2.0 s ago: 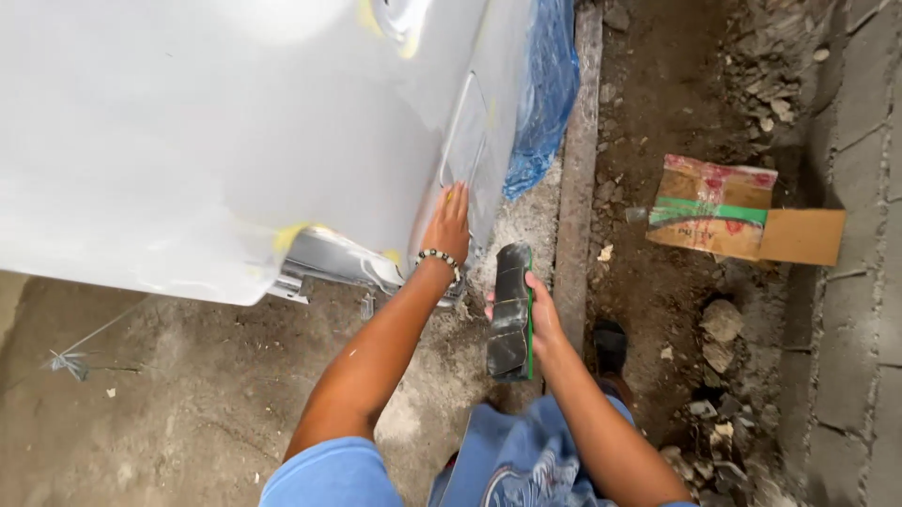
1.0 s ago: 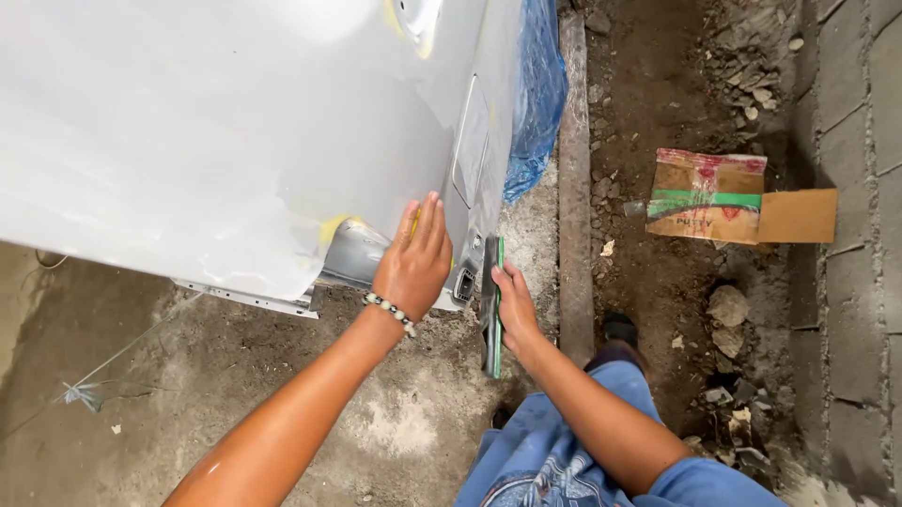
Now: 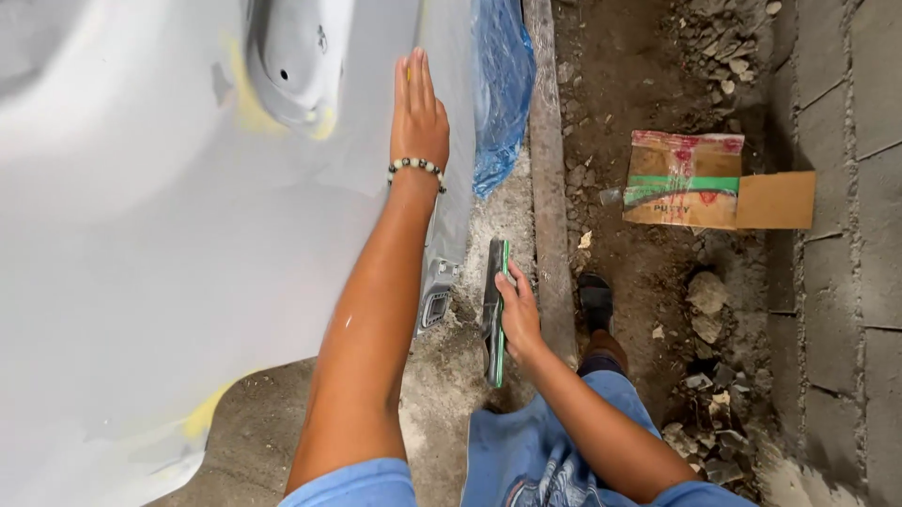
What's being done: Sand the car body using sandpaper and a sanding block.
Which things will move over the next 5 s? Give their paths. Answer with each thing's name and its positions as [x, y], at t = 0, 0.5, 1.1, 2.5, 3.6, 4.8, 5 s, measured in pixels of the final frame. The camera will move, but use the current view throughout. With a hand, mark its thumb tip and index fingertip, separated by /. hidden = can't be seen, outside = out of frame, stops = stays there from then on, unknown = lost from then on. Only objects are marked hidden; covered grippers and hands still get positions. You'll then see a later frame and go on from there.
green sanding block with sandpaper: [496, 313] [485, 322] [491, 299] [419, 307] [425, 256] [421, 262] [426, 273]
yellow and gray rag: hidden hidden [421, 302] [427, 365] [423, 369] stops
left hand: [438, 125]/[421, 102] [447, 298]/[439, 278] [441, 332]/[428, 317] [419, 359]/[426, 335] [418, 369]/[427, 346] stops
right hand: [499, 275]/[503, 258] [493, 284]/[491, 276] [489, 268]/[485, 263] [415, 303]/[431, 277] [407, 279]/[426, 255] stops

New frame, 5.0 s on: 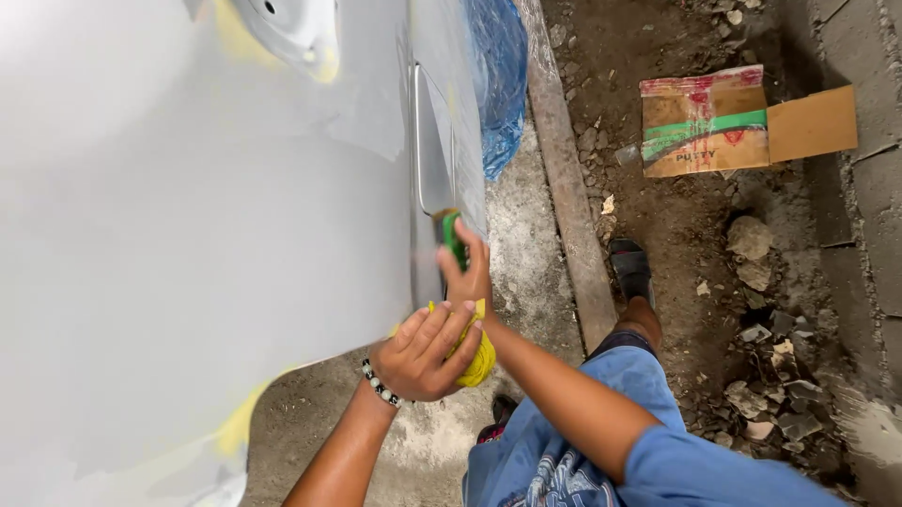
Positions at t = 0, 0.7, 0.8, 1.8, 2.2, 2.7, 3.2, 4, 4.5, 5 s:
green sanding block with sandpaper: [452, 248] [454, 236] [443, 242] [450, 244] [457, 232] [434, 197] [426, 195] [427, 169] [432, 153] [429, 146]
yellow and gray rag: [472, 352] [489, 345] [490, 350] [494, 337] [493, 331] [491, 292] [483, 283] [486, 268] [488, 276] [488, 290]
left hand: [471, 352]/[475, 321] [486, 354]/[486, 314] [486, 348]/[486, 312] [489, 333]/[486, 301] [492, 330]/[488, 298] [502, 293]/[485, 256] [499, 285]/[472, 239] [490, 268]/[471, 226] [499, 283]/[478, 236] [502, 297]/[486, 244]
right hand: [440, 255]/[454, 225] [437, 225]/[453, 197] [436, 233]/[451, 204] [441, 238]/[456, 210] [438, 238]/[455, 208] [423, 182]/[439, 150] [412, 180]/[427, 148] [410, 146]/[426, 112] [416, 111]/[434, 93] [418, 108]/[436, 90]

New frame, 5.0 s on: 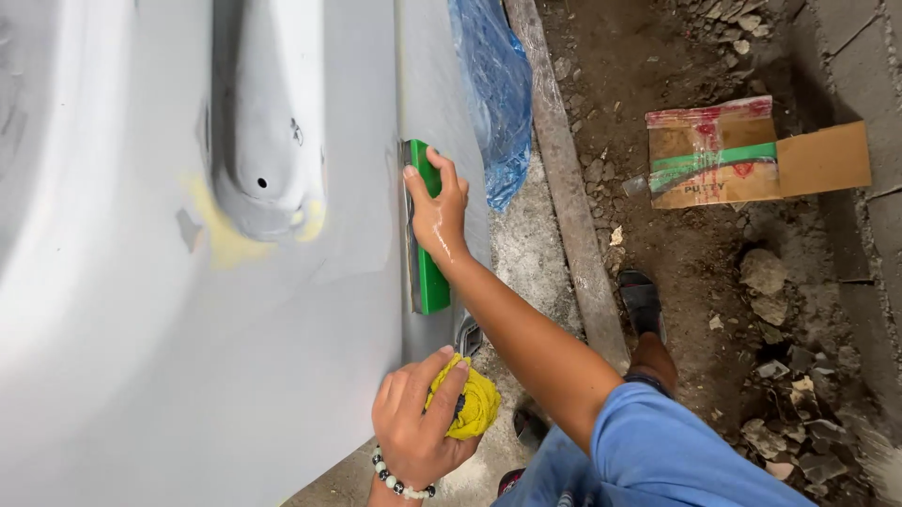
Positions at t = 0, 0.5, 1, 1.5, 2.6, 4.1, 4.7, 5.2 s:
green sanding block with sandpaper: [423, 230] [427, 242] [424, 168] [433, 178] [424, 85] [477, 126] [484, 132] [485, 124]
yellow and gray rag: [467, 401] [468, 388] [467, 316] [465, 247] [461, 203] [506, 194] [509, 218] [523, 211]
left hand: [481, 402]/[463, 361] [484, 386]/[462, 351] [472, 317]/[447, 290] [479, 258]/[453, 219] [475, 219]/[454, 170] [519, 203]/[481, 149] [523, 234]/[494, 193] [541, 225]/[510, 186]
right hand: [411, 198]/[429, 176] [410, 209]/[431, 182] [408, 118]/[427, 98] [421, 129]/[436, 109] [414, 47]/[430, 35] [492, 94]/[472, 93] [498, 82]/[464, 102] [489, 77]/[456, 98]

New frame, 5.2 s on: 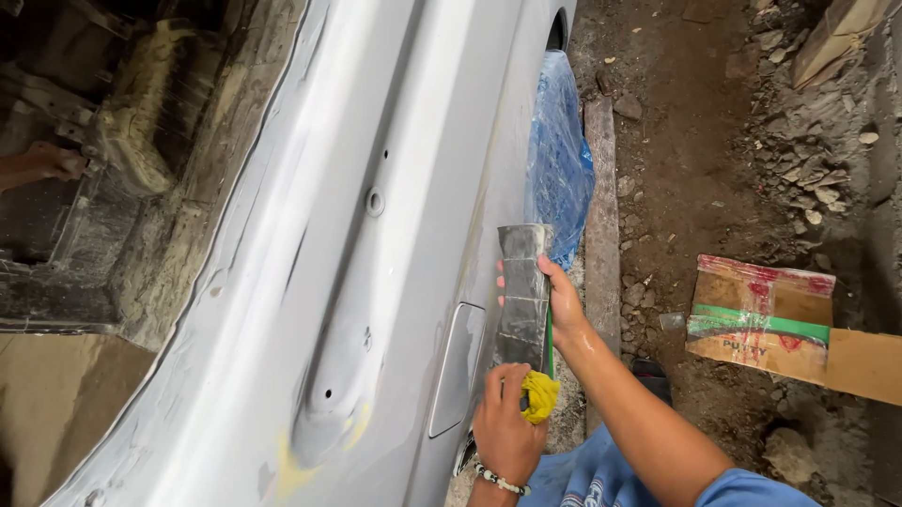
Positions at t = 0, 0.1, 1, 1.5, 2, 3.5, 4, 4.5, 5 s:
green sanding block with sandpaper: [524, 299] [525, 289] [580, 278] [579, 204] [582, 190] [572, 267] [577, 269] [582, 291] [570, 296]
yellow and gray rag: [537, 396] [539, 387] [519, 265] [559, 271] [562, 271] [552, 331] [558, 327] [534, 273] [522, 263]
left hand: [551, 413]/[531, 371] [544, 401]/[527, 360] [545, 254]/[507, 223] [590, 266]/[549, 238] [604, 267]/[568, 257] [587, 334]/[564, 324] [591, 334]/[570, 333] [544, 258]/[523, 250] [529, 243]/[516, 231]
right hand: [539, 256]/[505, 257] [545, 246]/[509, 245] [563, 268]/[533, 221] [588, 140]/[554, 141] [600, 121]/[555, 140] [593, 200]/[553, 202] [588, 216]/[550, 230] [562, 246]/[551, 215] [549, 266]/[536, 230]

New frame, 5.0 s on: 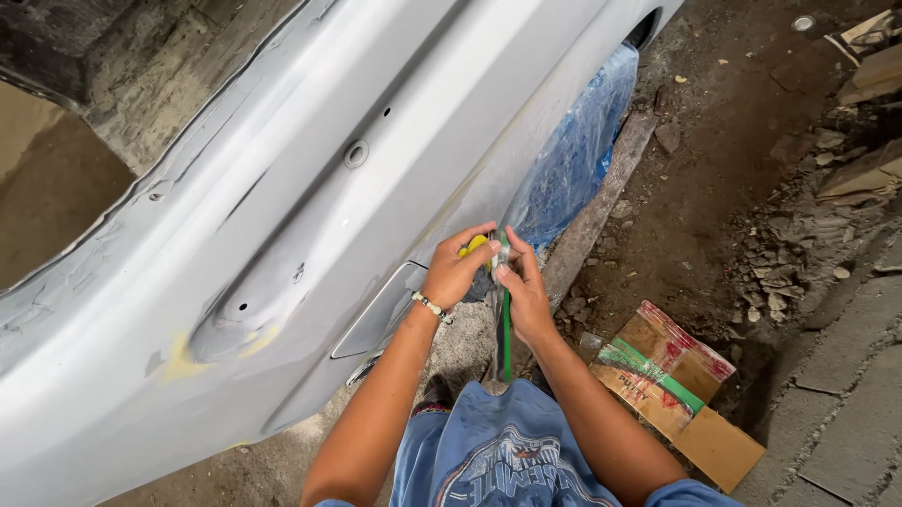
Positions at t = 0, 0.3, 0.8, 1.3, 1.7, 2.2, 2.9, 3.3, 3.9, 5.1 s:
green sanding block with sandpaper: [503, 303] [492, 298] [439, 244] [441, 244] [443, 234] [401, 292] [401, 282] [421, 274] [473, 255] [470, 257]
yellow and gray rag: [478, 255] [462, 260] [404, 316] [374, 339] [381, 308] [467, 139] hidden hidden [453, 271] [429, 300]
left hand: [491, 242]/[488, 223] [479, 254]/[472, 238] [420, 321]/[416, 295] [375, 358]/[384, 318] [394, 320]/[384, 289] [475, 179]/[480, 159] [462, 181]/[464, 172] [477, 179]/[476, 171] [453, 289]/[460, 242] [443, 324]/[438, 274]
right hand: [499, 269]/[507, 230] [498, 255]/[504, 226] [448, 223]/[467, 209] [456, 202]/[479, 193] [450, 202]/[476, 195] [439, 214]/[464, 199] [417, 230]/[447, 216] [436, 235]/[464, 220] [510, 228]/[485, 217] [498, 242]/[477, 232]

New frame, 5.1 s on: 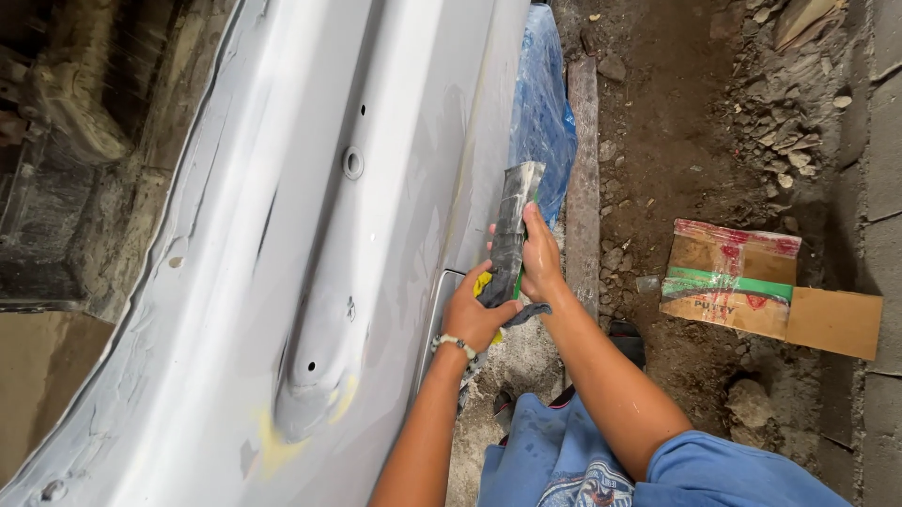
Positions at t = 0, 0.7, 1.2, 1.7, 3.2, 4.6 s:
green sanding block with sandpaper: [512, 235] [485, 246] [454, 260] [457, 256] [465, 187] [483, 114]
yellow and gray rag: [493, 296] [500, 338] [478, 365] [462, 361] [489, 246] [502, 175]
left hand: [520, 311]/[489, 268] [506, 348]/[486, 300] [492, 374]/[469, 320] [481, 373]/[458, 322] [482, 255]/[478, 197] [481, 194]/[497, 136]
right hand: [531, 206]/[505, 210] [479, 242]/[499, 215] [449, 247]/[478, 213] [451, 254]/[478, 223] [457, 178]/[481, 148] [482, 96]/[507, 65]

